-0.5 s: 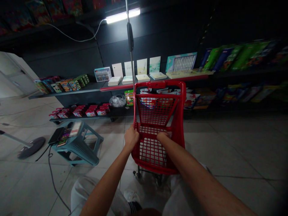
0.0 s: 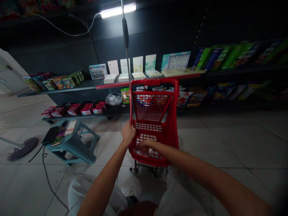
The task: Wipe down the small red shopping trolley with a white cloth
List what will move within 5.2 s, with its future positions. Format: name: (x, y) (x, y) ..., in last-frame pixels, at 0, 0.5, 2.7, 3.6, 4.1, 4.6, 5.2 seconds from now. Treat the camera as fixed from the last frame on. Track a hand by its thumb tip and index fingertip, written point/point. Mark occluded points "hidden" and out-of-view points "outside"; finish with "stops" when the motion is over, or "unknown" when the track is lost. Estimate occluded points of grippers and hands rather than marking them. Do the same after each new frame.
small red shopping trolley: (153, 126) (152, 124) (133, 117) (138, 122) (137, 121) (137, 121) (136, 117)
white cloth: hidden (138, 141) (144, 133) (149, 123) (151, 117) (139, 142) (139, 120)
left hand: (132, 126)/(132, 122) (132, 126)/(132, 122) (115, 121)/(115, 120) (118, 124)/(120, 121) (117, 124)/(118, 121) (116, 121)/(116, 118) (115, 117)/(117, 113)

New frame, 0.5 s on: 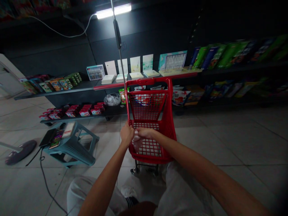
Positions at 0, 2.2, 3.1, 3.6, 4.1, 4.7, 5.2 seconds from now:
small red shopping trolley: (150, 124) (131, 118) (136, 122) (136, 121) (135, 121) (134, 117) (131, 117)
white cloth: (137, 141) (143, 133) (147, 122) (149, 116) (137, 142) (137, 120) (134, 119)
left hand: (131, 126)/(130, 122) (113, 122)/(113, 121) (117, 125)/(119, 122) (116, 125)/(117, 121) (114, 122)/(115, 118) (113, 118)/(115, 113) (121, 118)/(120, 118)
right hand: (133, 135)/(134, 136) (144, 125)/(141, 125) unknown

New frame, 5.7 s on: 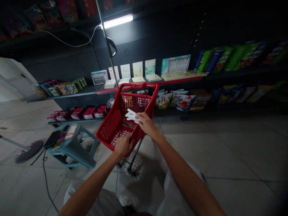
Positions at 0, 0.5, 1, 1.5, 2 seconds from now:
small red shopping trolley: (128, 122) (128, 118) (130, 118) (135, 116) (140, 114)
white cloth: (133, 116) (147, 105) (158, 102) (156, 111) (160, 112)
left hand: (133, 139)/(130, 138) (124, 133)/(122, 137) (124, 132)/(120, 138) (129, 130)/(126, 135) (132, 127)/(130, 133)
right hand: (140, 121)/(134, 118) (155, 110)/(155, 106) (154, 108)/(158, 106) (152, 115)/(153, 113) (159, 112)/(161, 112)

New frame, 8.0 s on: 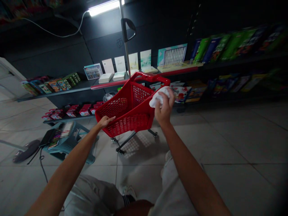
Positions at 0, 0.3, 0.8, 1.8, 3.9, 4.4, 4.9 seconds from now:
small red shopping trolley: (130, 109) (127, 110) (122, 111) (122, 113) (120, 112) (121, 111) (122, 112)
white cloth: (159, 97) (154, 100) (150, 99) (154, 101) hidden (128, 133) (138, 120)
left hand: (116, 117)/(107, 123) (110, 118)/(102, 124) (110, 111)/(111, 116) (127, 115)/(121, 119) (127, 114)/(120, 121) (130, 114)/(123, 120) (131, 113)/(124, 120)
right hand: (158, 101)/(158, 93) (154, 102)/(151, 97) (151, 103)/(146, 98) (160, 102)/(156, 98) unknown

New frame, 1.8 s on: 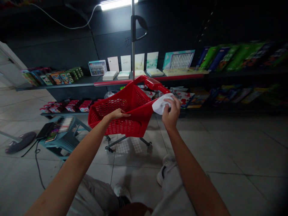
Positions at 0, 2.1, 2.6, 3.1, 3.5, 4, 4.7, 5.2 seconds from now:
white cloth: (162, 104) hidden (129, 133) (142, 121) (160, 105) (185, 105) (175, 94) (141, 110)
left hand: (131, 116)/(124, 119) (132, 114)/(123, 121) (134, 114)/(126, 120) (136, 114)/(128, 120) (138, 115)/(129, 120) (135, 116)/(126, 122) (125, 116)/(117, 121) (124, 115)/(117, 121)

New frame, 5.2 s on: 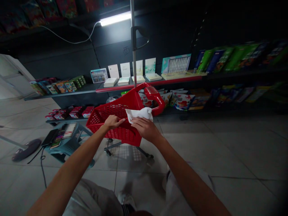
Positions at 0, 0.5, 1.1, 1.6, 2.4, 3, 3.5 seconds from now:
white cloth: (140, 115) (161, 107) (152, 113) (139, 117) (148, 107) (155, 89) hidden
left hand: (124, 120)/(118, 125) (124, 122)/(118, 127) (112, 110)/(115, 110) (132, 113)/(135, 110) (131, 114)/(133, 108) (129, 115)/(132, 108) (119, 111)/(124, 109)
right hand: (136, 125)/(132, 126) (164, 110)/(160, 108) (149, 121)/(146, 116) (142, 127)/(133, 120) (153, 106)/(143, 103) (153, 83)/(149, 81) unknown

